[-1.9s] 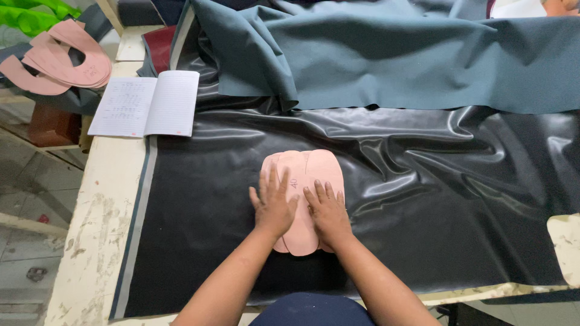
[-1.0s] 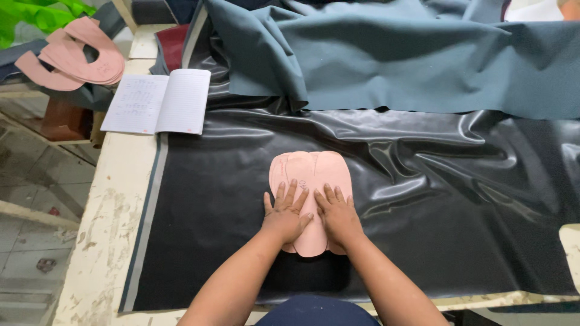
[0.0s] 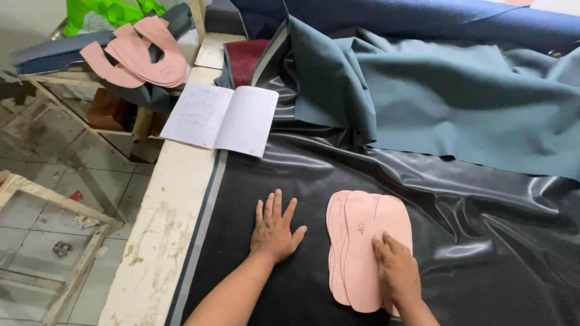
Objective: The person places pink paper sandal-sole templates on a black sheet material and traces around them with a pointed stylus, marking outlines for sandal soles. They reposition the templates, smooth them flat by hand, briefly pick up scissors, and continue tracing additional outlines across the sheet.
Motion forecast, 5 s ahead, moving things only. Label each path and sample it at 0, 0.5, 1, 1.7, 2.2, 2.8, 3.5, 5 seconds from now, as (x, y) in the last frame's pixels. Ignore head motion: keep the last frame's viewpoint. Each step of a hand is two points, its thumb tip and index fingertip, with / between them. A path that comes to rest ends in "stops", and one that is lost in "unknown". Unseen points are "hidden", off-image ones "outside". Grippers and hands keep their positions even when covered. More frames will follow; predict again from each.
pink double sole template marked 40: (377, 250) (377, 253) (271, 289) (269, 302) (268, 294) (259, 300) stops
left hand: (305, 228)/(293, 197) (303, 229)/(291, 198) (221, 269)/(228, 260) (196, 315)/(198, 295) (181, 321)/(174, 294) outside/(188, 308) outside/(194, 313) outside/(190, 321)
right hand: (375, 251)/(374, 237) (395, 244)/(417, 244) (325, 277)/(333, 261) (316, 323)/(328, 315) outside/(321, 312) outside/(319, 323) outside/(319, 319) outside/(318, 318)

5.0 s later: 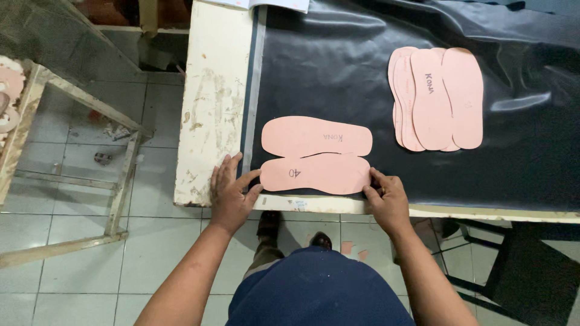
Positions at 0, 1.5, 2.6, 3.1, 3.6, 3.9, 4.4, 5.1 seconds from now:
left hand: (260, 188)/(258, 173) (312, 202)/(314, 197) (312, 198)/(313, 184) (314, 191)/(310, 179) (313, 211)/(312, 183) (314, 223)/(310, 187) (314, 211)/(312, 184) (45, 216)/(25, 215)
right hand: (366, 188)/(372, 169) (257, 177)/(261, 177) (284, 155)/(284, 154) (260, 119)/(261, 119) (273, 116)/(272, 113) (272, 124)/(273, 122) (274, 121)/(277, 118) (98, 153)/(91, 141)

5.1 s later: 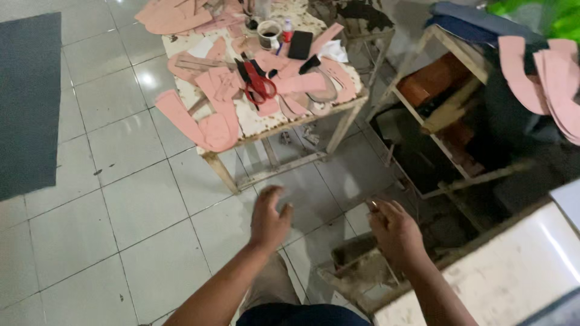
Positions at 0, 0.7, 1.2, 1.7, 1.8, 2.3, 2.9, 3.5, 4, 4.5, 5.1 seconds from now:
thin metal stylus: (372, 205) hidden hidden hidden hidden (334, 97) hidden hidden hidden hidden hidden
red-handled scissors: (256, 81) (254, 85) (218, 114) (225, 110) (221, 104) (215, 108) stops
bunch of pink and brown pattern pieces: (304, 85) (304, 85) (304, 85) (304, 85) (304, 85) (304, 85) (304, 85) (293, 77) (291, 65) (291, 77) (293, 87)
pink shoe-upper pattern with slots: (339, 80) (339, 80) (339, 80) (339, 80) (339, 80) (339, 80) (332, 89) (331, 93) (331, 91) (334, 96) (342, 91)
left hand: (290, 202)/(282, 186) (200, 120)/(182, 123) (196, 117)/(191, 127) (227, 104)/(209, 86) (243, 103)/(230, 83) (265, 118)/(265, 88) (274, 119)/(277, 91) (277, 74)/(285, 66) (272, 54)/(276, 57) (275, 61)/(280, 60) (254, 114)/(254, 103)
right hand: (371, 216)/(373, 200) (248, 102)/(248, 83) (229, 120)/(217, 106) (316, 82)/(334, 76) (312, 85)/(331, 81) (328, 100)/(337, 106) (319, 110)/(317, 117) (332, 97)/(335, 103) (345, 96)/(349, 99) (354, 92)/(353, 98) (329, 89)/(336, 87)

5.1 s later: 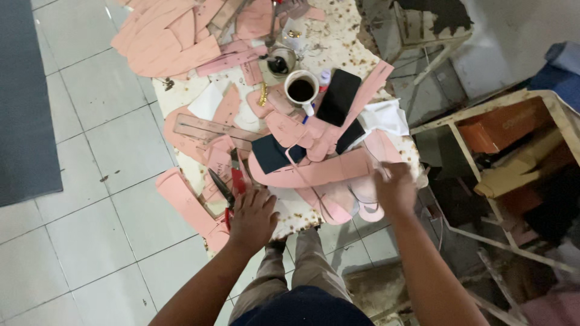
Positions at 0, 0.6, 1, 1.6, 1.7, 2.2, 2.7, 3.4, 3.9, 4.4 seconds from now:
left hand: (276, 218)/(277, 199) (268, 210)/(266, 188) (270, 219)/(260, 189) (264, 225)/(253, 193) (263, 222)/(260, 194) (265, 227)/(266, 202) (265, 228)/(267, 202) outside outside outside
right hand: (375, 173)/(383, 166) (295, 189)/(289, 172) (280, 191)/(275, 175) (289, 196)/(284, 189) (295, 190)/(287, 181) (279, 207)/(272, 197) (293, 215)/(295, 211) outside outside outside

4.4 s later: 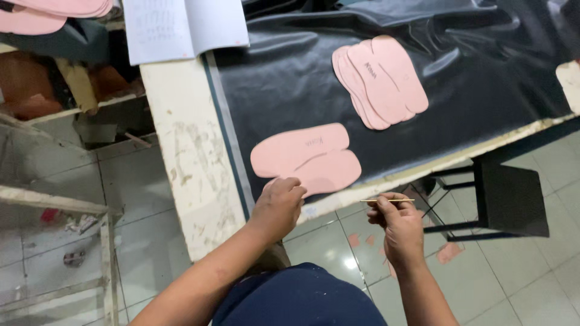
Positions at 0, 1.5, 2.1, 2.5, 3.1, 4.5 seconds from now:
thin metal stylus: (388, 200) (299, 125) (312, 120) (311, 127) (315, 124) (344, 121)
left hand: (299, 203)/(304, 193) (309, 174)/(308, 150) (310, 174)/(313, 152) (309, 168)/(314, 148) (307, 172)/(314, 150) (302, 155)/(314, 140)
right hand: (385, 200)/(381, 197) (294, 126)/(292, 126) (309, 122)/(308, 120) (308, 128)/(306, 127) (313, 122)/(311, 121) (342, 121)/(338, 121)

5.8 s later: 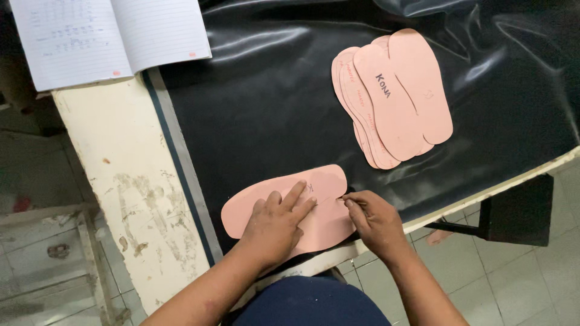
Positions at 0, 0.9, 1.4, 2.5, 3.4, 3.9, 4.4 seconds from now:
thin metal stylus: (353, 200) (338, 260) hidden hidden hidden hidden (322, 174)
left hand: (296, 233)/(312, 202) (292, 251)/(309, 218) (286, 253)/(307, 218) (302, 262)/(303, 253) (293, 265)/(297, 251) (297, 267)/(297, 245) (296, 267)/(297, 243)
right hand: (348, 204)/(346, 199) (336, 266)/(334, 258) (278, 294)/(265, 291) (239, 266)/(239, 262) (233, 240)/(237, 236) (221, 209)/(219, 203) (320, 178)/(320, 169)

